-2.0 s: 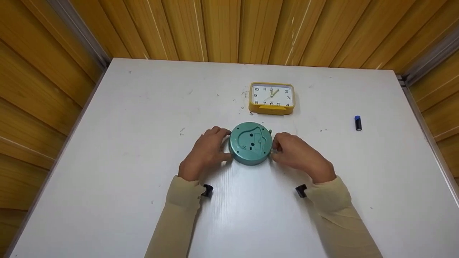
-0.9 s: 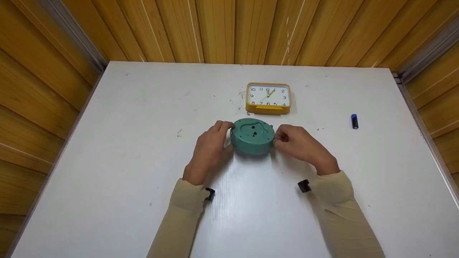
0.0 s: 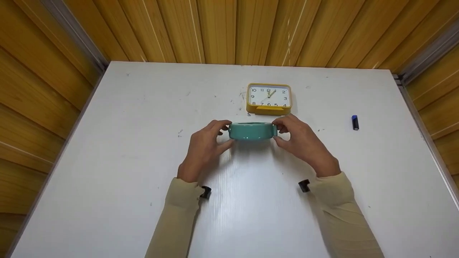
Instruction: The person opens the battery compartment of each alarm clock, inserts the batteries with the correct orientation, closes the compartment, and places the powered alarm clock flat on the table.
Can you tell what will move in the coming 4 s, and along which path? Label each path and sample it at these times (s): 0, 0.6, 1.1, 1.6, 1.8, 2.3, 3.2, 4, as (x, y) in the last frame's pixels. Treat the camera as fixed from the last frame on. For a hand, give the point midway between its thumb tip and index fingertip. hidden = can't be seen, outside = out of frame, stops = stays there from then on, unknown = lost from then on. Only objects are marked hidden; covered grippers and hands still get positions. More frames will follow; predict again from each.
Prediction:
round green alarm clock: (252, 131) (250, 131) (248, 130) (248, 130) (248, 131) (247, 135) (248, 139) (248, 143)
right hand: (278, 135) (277, 137) (276, 134) (276, 135) (276, 135) (274, 137) (276, 143) (275, 146)

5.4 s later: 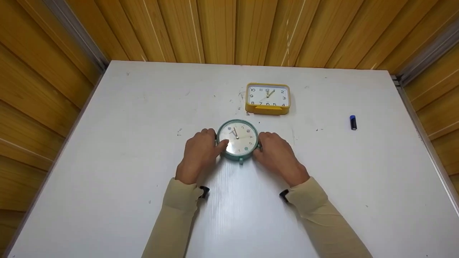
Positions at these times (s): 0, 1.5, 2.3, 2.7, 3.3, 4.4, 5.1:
round green alarm clock: (237, 139) (226, 136) (215, 128) (211, 123) (207, 116) (201, 107) (198, 102)
left hand: (224, 144) (220, 157) (208, 149) (205, 144) (201, 137) (196, 127) (193, 122)
right hand: (262, 151) (248, 151) (235, 142) (230, 139) (225, 132) (219, 121) (215, 117)

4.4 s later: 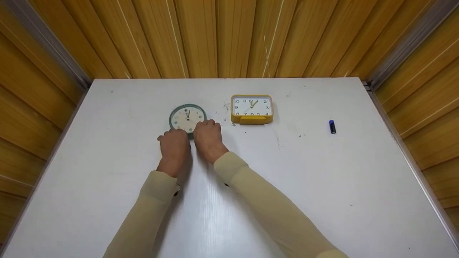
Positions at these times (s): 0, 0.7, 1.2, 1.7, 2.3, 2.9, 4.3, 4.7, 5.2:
round green alarm clock: (188, 120) (185, 116) (184, 113) (187, 113) (185, 110) stops
left hand: (184, 140) (180, 136) (178, 131) (178, 133) (181, 134) (213, 131) (246, 124) (245, 126) (241, 132)
right hand: (206, 133) (202, 130) (201, 127) (202, 131) (226, 128) (250, 126) (268, 123) (268, 124) (268, 131)

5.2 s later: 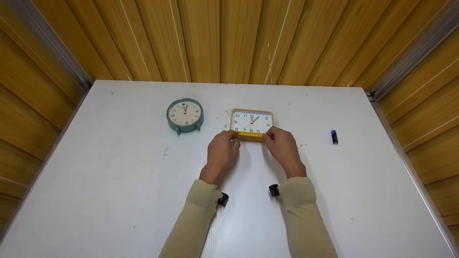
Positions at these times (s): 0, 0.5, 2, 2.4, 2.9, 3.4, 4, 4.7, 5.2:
rectangular yellow alarm clock: (252, 125) (248, 133) (243, 151) (242, 155) (242, 156) (243, 155) (243, 155) (244, 151) (240, 148)
left hand: (242, 139) (238, 148) (230, 167) (230, 171) (221, 160) (223, 153) (224, 156) (225, 145) (223, 141)
right hand: (269, 139) (265, 148) (263, 169) (262, 175) (266, 164) (270, 153) (271, 156) stops

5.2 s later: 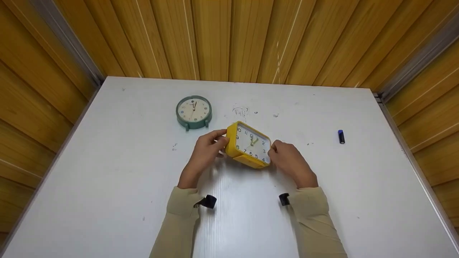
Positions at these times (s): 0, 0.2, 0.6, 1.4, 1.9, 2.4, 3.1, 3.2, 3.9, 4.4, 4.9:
left hand: (231, 137) (239, 143) (240, 139) (247, 138) (244, 139) (243, 145) (246, 153) (247, 153) (239, 151) (232, 148) (229, 149)
right hand: (276, 155) (276, 156) (273, 154) (261, 153) (260, 146) (260, 141) (277, 142) (280, 142) (287, 148) (282, 148) (277, 151)

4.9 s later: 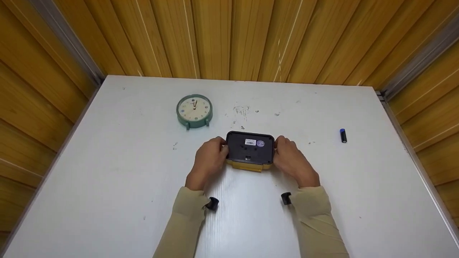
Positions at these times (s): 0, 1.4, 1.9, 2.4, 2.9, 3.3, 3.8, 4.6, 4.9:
right hand: (278, 151) (266, 149) (260, 153) (254, 155) (252, 155) stops

